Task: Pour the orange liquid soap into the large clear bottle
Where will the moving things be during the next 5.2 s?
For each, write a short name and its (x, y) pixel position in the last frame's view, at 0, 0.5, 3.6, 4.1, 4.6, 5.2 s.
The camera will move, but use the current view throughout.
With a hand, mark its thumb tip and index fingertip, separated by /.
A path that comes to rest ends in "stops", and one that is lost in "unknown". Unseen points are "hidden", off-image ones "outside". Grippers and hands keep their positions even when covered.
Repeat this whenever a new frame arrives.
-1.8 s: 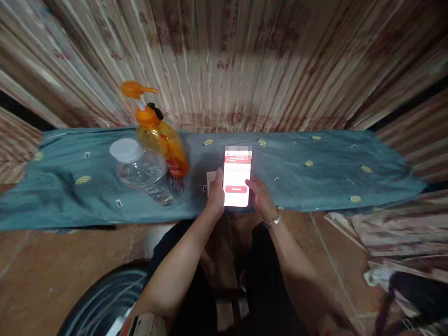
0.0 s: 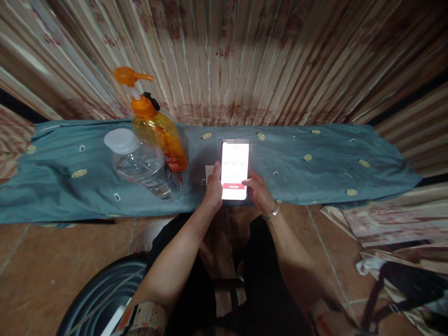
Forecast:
smartphone: (234, 170) (235, 170) (340, 167) stops
left hand: (218, 159)/(231, 165) (217, 159)/(231, 164) (247, 175)/(248, 170) (246, 176)/(246, 171) unknown
right hand: (239, 175)/(232, 170) (239, 176)/(232, 171) (329, 176)/(355, 172) unknown

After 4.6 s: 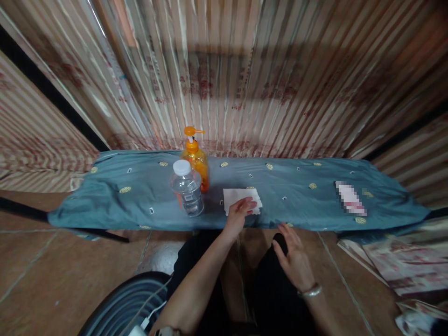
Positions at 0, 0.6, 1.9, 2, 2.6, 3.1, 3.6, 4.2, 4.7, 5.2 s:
orange soap bottle: (198, 167) (198, 167) (200, 159) (202, 161) (246, 180) stops
orange pump with tube: (191, 140) (191, 140) (199, 139) (202, 140) (256, 149) (257, 151) (256, 151) (255, 151) (257, 152) (257, 155)
right hand: (273, 242)/(272, 228) (245, 243)/(240, 234) (187, 164)/(195, 149) (190, 164)/(198, 149) (243, 174)/(248, 160) (247, 155)/(254, 153) (242, 158)/(251, 152) (244, 159)/(255, 154) (244, 160)/(255, 156) (247, 163)/(257, 156)

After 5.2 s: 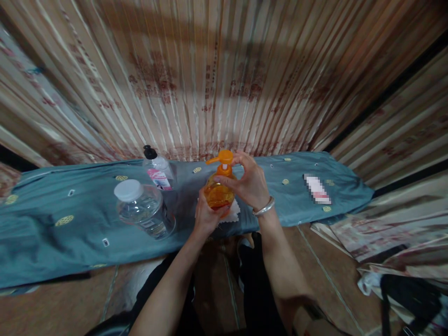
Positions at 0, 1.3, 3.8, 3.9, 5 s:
orange pump with tube: (225, 165) (226, 164) (402, 58) outside (261, 173)
left hand: (228, 205)/(210, 187) (229, 205)/(211, 187) (222, 195)/(216, 186) (221, 195)/(215, 186) (227, 205)/(210, 188)
right hand: (213, 177)/(225, 165) (217, 178)/(218, 165) (399, 67)/(376, 89) (431, 79)/(420, 86) (265, 177)/(260, 168)

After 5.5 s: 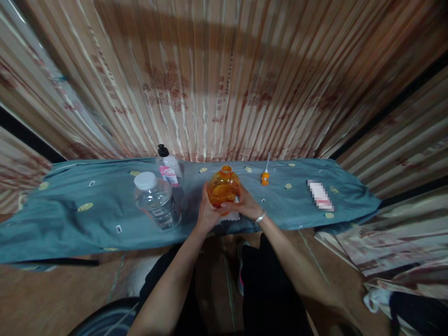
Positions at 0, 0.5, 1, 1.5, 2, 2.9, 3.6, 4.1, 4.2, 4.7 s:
orange soap bottle: (223, 189) (223, 189) (191, 210) stops
large clear plastic bottle: (158, 203) (158, 203) (158, 203) (160, 198) (174, 194) hidden (171, 194) stops
white bottle cap: (146, 180) (146, 180) (146, 180) (147, 178) (167, 174) hidden hidden hidden hidden (252, 177)
left hand: (227, 199)/(215, 182) (222, 192)/(216, 182) (190, 213)/(150, 193) (164, 197)/(148, 191) (175, 193)/(166, 188) unknown
right hand: (221, 205)/(224, 179) (219, 203)/(223, 178) (226, 195)/(225, 173) (122, 189)/(157, 175) (151, 181)/(171, 173) (152, 187)/(167, 171) (150, 185)/(158, 171) (155, 187)/(158, 178) (159, 183)/(156, 179) (249, 176)/(246, 170)

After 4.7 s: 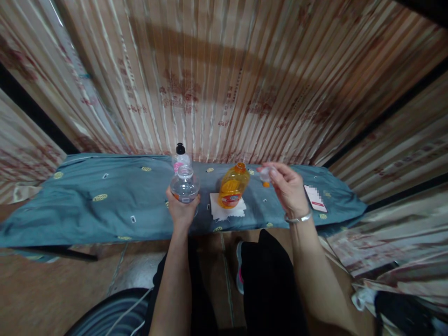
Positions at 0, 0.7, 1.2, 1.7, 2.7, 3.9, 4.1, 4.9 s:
large clear plastic bottle: (185, 189) (183, 188) (184, 190) (186, 188) (204, 185) (194, 191) stops
white bottle cap: (265, 173) (258, 202) stops
left hand: (186, 187)/(178, 183) (197, 193)/(174, 184) (192, 192)/(168, 180) unknown
right hand: (263, 170)/(257, 168) (256, 200)/(259, 196) (204, 220)/(206, 202) (174, 200)/(190, 179) (187, 200)/(213, 163) (226, 195)/(237, 186) (224, 195)/(236, 185) (224, 192)/(236, 182)

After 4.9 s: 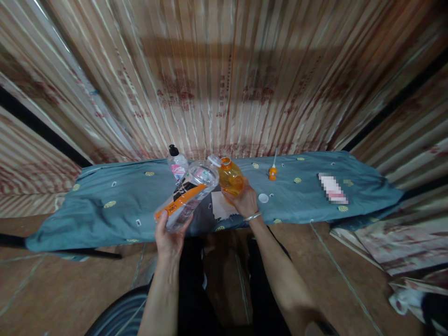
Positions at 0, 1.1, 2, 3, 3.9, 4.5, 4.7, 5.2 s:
left hand: (166, 209)/(166, 206) (164, 212)/(160, 204) (167, 205)/(156, 198) (170, 212)/(149, 195) (172, 211)/(164, 200) (176, 209)/(167, 202) stops

